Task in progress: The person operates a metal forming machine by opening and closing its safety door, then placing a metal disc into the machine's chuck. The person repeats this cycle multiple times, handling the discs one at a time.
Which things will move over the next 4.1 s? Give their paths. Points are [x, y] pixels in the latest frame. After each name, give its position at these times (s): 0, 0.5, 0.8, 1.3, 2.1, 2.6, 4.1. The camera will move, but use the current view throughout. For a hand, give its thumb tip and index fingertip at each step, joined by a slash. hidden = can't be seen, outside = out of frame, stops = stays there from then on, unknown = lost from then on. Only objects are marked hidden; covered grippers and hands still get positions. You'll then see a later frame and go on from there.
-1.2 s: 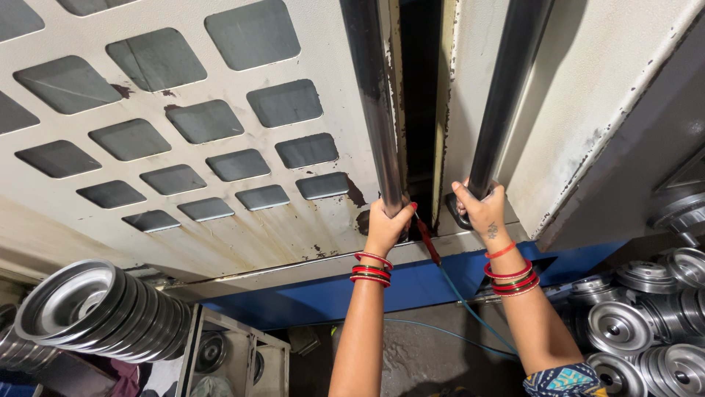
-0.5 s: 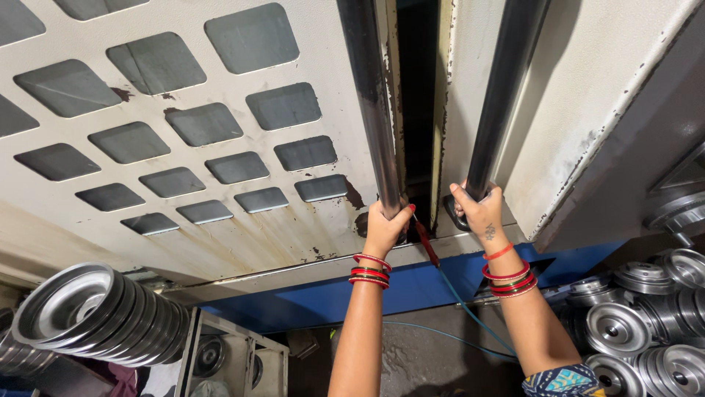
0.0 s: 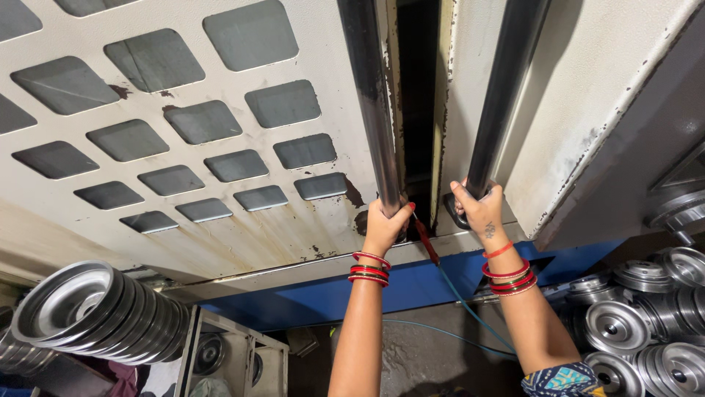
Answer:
cream sliding door with window grid: [207, 143] [206, 144] [204, 148] [226, 147] [266, 127] [352, 91] [393, 133]
cream sliding door with black handle: [488, 110] [500, 112] [527, 105] [619, 99] [690, 122] hidden hidden
machined grooved metal disc: hidden hidden hidden hidden [417, 110] [417, 110] [421, 353]
left hand: [415, 201]/[409, 207] [414, 202]/[408, 209] [409, 204]/[404, 210] [395, 219]/[389, 225] [393, 236]/[390, 244] [442, 187]/[438, 194] outside
right hand: [451, 180]/[459, 187] [462, 178]/[469, 184] [490, 176]/[497, 180] [574, 172]/[583, 171] [529, 46]/[532, 29] outside [477, 343]/[461, 343]

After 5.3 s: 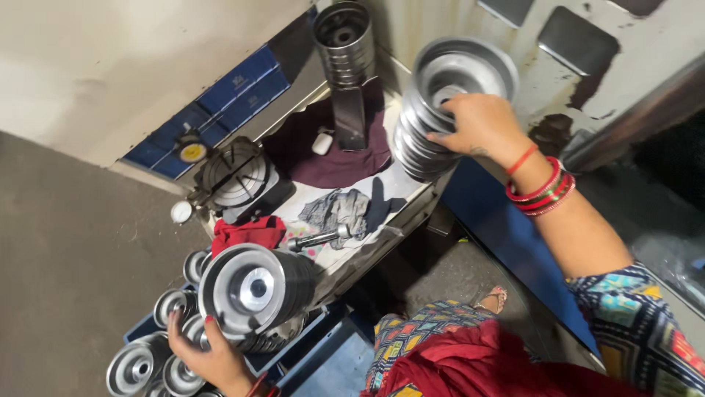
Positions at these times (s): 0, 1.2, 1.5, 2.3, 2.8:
cream sliding door with window grid: [595, 66] outside outside outside outside
smooth metal disc blank: [463, 79] outside outside outside outside
left hand: [209, 317]/[178, 313] [523, 153]/[512, 151] [522, 154]/[507, 154] [517, 158]/[499, 155] [518, 155]/[499, 152]
right hand: [431, 139]/[445, 111] outside outside outside outside

